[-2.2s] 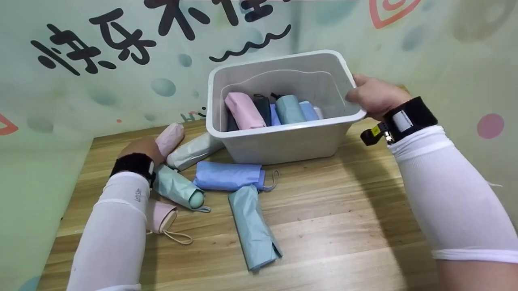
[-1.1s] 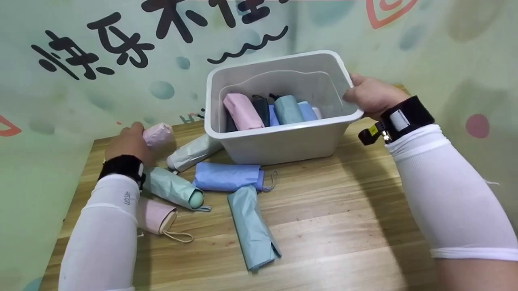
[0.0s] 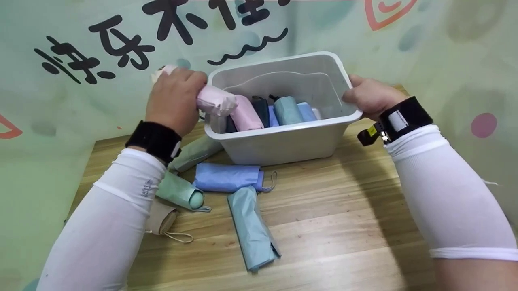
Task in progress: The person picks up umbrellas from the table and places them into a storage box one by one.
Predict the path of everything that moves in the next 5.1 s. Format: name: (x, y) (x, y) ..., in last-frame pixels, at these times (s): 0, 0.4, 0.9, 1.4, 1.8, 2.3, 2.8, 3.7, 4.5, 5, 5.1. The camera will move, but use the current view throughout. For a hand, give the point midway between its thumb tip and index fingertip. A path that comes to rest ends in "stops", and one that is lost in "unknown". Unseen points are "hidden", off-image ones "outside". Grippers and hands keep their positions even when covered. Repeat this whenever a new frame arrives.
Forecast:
pale pink folded umbrella: (197, 91) (232, 91) (254, 98) (250, 103) (253, 98) (263, 96) (270, 111) (277, 111) stops
left hand: (195, 86) (231, 82) (254, 90) (252, 96) (254, 87) (263, 85) (269, 86) (241, 68) (185, 77) (188, 106) (188, 110)

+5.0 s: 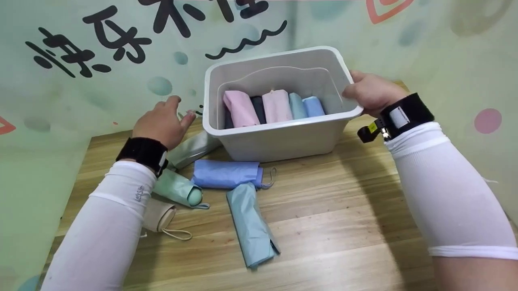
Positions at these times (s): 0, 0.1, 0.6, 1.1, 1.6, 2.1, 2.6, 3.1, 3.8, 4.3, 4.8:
light grey folded umbrella: (193, 149) (193, 149) (193, 149) (197, 144) (199, 141) (204, 143) (204, 145) (200, 146) (186, 127) (170, 98) (181, 79)
left hand: (185, 101) (186, 105) (196, 120) (201, 127) (206, 129) (204, 134) (201, 136) (200, 140) (188, 118) (167, 94) (180, 71)

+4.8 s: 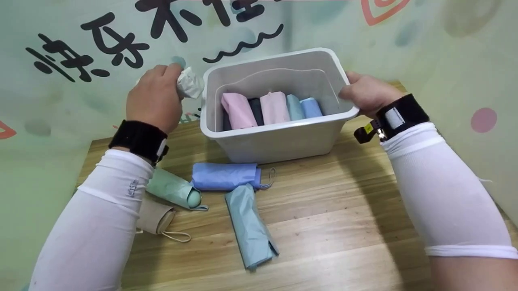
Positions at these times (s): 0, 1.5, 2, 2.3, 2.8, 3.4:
light grey folded umbrella: (178, 85) (274, 90) (286, 98) (292, 110) (311, 102) (311, 102)
left hand: (178, 76) (285, 90) (291, 95) (292, 91) (284, 84) unknown

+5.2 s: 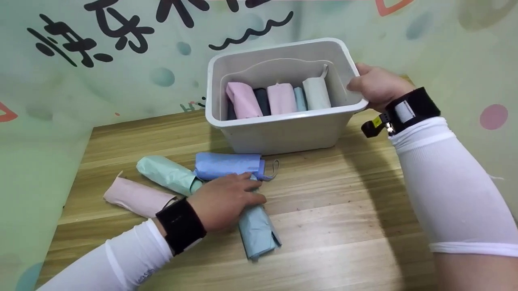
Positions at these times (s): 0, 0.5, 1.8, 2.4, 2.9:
teal blue folded umbrella: (254, 217) (260, 217) (287, 180) (311, 79) hidden
left hand: (252, 196) (257, 207) (290, 177) (319, 46) unknown

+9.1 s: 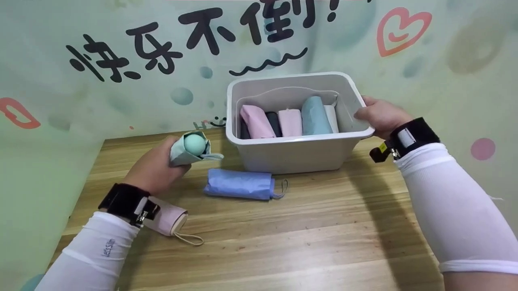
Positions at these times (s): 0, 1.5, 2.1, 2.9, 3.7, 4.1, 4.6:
mint green folded umbrella: (187, 150) (235, 87) (255, 85) (265, 95) (276, 102) (276, 104) (286, 119)
left hand: (185, 149) (231, 63) (250, 57) (258, 72) (271, 77) (271, 83) (267, 81)

